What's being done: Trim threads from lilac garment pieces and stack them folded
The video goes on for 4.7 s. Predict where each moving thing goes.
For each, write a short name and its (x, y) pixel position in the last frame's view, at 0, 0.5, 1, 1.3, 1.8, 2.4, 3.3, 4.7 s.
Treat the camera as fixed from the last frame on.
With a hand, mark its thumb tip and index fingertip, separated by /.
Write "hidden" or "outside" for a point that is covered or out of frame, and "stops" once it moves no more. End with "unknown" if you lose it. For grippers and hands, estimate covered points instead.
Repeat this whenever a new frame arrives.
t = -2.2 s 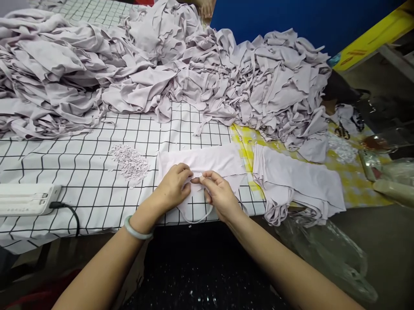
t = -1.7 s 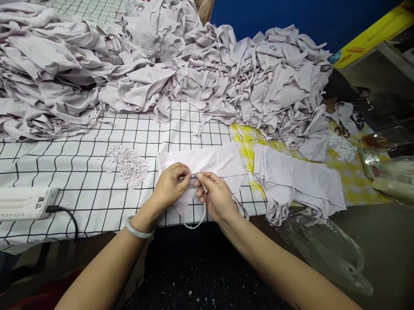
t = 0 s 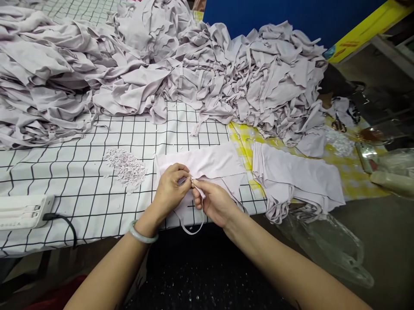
lilac camisole with straps: (202, 167) (203, 175) (198, 172) (203, 170) hidden (358, 184) (323, 178) (338, 199)
left hand: (189, 178)/(193, 180) (161, 163)/(155, 161) (148, 159)/(150, 160) (161, 157)/(155, 159) (249, 236)/(242, 188) (277, 154)/(272, 140) (278, 168)/(275, 145) (209, 187)/(195, 191)
right hand: (192, 181)/(194, 189) (235, 160)/(236, 159) (225, 149)/(231, 152) (224, 148)/(231, 148) outside (352, 168)/(355, 164) (319, 165)/(324, 154) (264, 184)/(267, 175)

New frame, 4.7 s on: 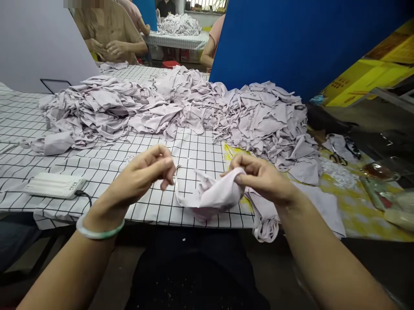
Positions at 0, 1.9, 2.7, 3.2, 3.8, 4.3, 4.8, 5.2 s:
lilac camisole with straps: (215, 195) (224, 300) (192, 190) (191, 189) (188, 188) (193, 196) (188, 190) (185, 188)
left hand: (180, 164)/(174, 169) (118, 244)/(119, 241) (160, 184)/(163, 181) (153, 194)/(159, 178) (208, 217)/(223, 217) (225, 228)/(228, 230) (221, 212)/(226, 213) (216, 208)/(214, 209)
right hand: (223, 176)/(229, 173) (318, 244)/(309, 260) (234, 187)/(229, 184) (227, 191)/(223, 181) (215, 235)/(212, 232) (265, 255)/(249, 238) (237, 178)/(227, 182) (216, 207)/(217, 223)

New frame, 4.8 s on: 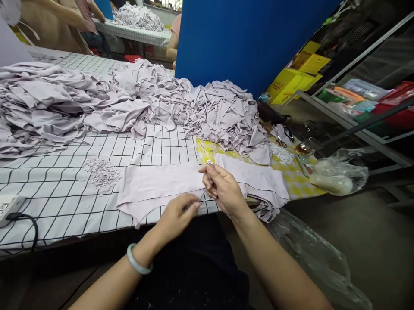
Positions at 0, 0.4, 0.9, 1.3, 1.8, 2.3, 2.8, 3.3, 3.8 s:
left hand: (198, 201)/(202, 202) (192, 198)/(190, 200) (185, 196)/(191, 192) (183, 191)/(186, 190) (181, 184)/(184, 186) (181, 184)/(184, 188) (182, 183)/(185, 185) (190, 186)/(194, 172) (122, 228)/(140, 214)
right hand: (207, 166)/(200, 171) (191, 197)/(195, 213) (196, 195)/(194, 203) (191, 192)/(188, 197) (190, 186)/(187, 191) (189, 183)/(187, 188) (187, 186)/(187, 194) (209, 226)/(208, 222) (130, 249)/(132, 251)

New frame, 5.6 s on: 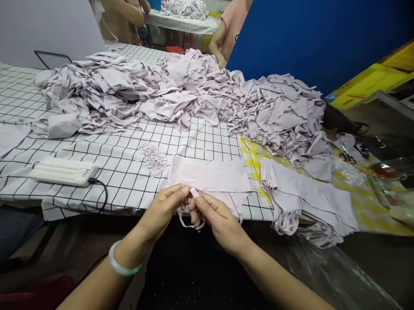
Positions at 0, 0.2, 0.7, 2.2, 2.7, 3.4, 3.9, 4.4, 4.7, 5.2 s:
lilac camisole with straps: (210, 179) (209, 183) (211, 183) (208, 173) (208, 173) (207, 178) (212, 167) outside (405, 244) (313, 189)
left hand: (190, 188)/(196, 195) (197, 205)/(196, 210) (199, 216)/(196, 221) (195, 181)/(196, 186) (195, 182)/(197, 187) (176, 161)/(173, 159) (176, 152)/(174, 145) (360, 183)/(342, 144) (331, 190)/(318, 177) (280, 163)/(281, 149)
right hand: (196, 195)/(191, 212) (194, 209)/(191, 221) (197, 220)/(202, 238) (203, 181)/(201, 187) (201, 185)/(200, 190) (242, 172)/(241, 171) (249, 156)/(253, 154) unknown

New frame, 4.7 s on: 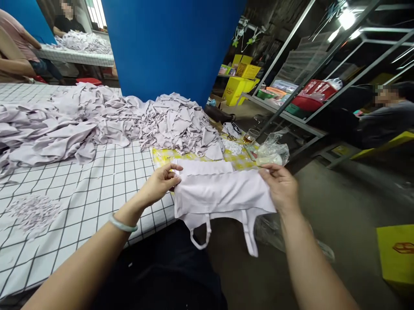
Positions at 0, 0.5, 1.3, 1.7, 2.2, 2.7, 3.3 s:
lilac camisole with straps: (223, 195) (206, 174) (202, 173) stops
lilac camisole with straps: hidden hidden hidden hidden (114, 198) (118, 218) (115, 221)
left hand: (185, 178)/(184, 170) (181, 164)/(180, 153) (184, 178)/(182, 163) (121, 176)/(123, 167) (96, 207)/(103, 187) (76, 230)/(84, 229) (69, 215)/(81, 206)
right hand: (259, 169)/(264, 166) (228, 164)/(229, 160) (222, 168)/(224, 159) (126, 161)/(124, 158) (133, 224)/(128, 228) (157, 203)/(154, 201) (152, 182)/(146, 181)

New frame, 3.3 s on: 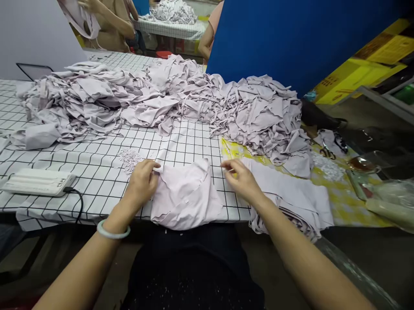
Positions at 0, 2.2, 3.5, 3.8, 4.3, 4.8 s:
lilac camisole with straps: (186, 195) (195, 201) (195, 187) (194, 178) stops
right hand: (224, 172)/(218, 168) (281, 189)/(278, 190) (227, 165)/(229, 164) (229, 162)/(230, 162) (233, 165)/(232, 163) (226, 229)/(220, 231)

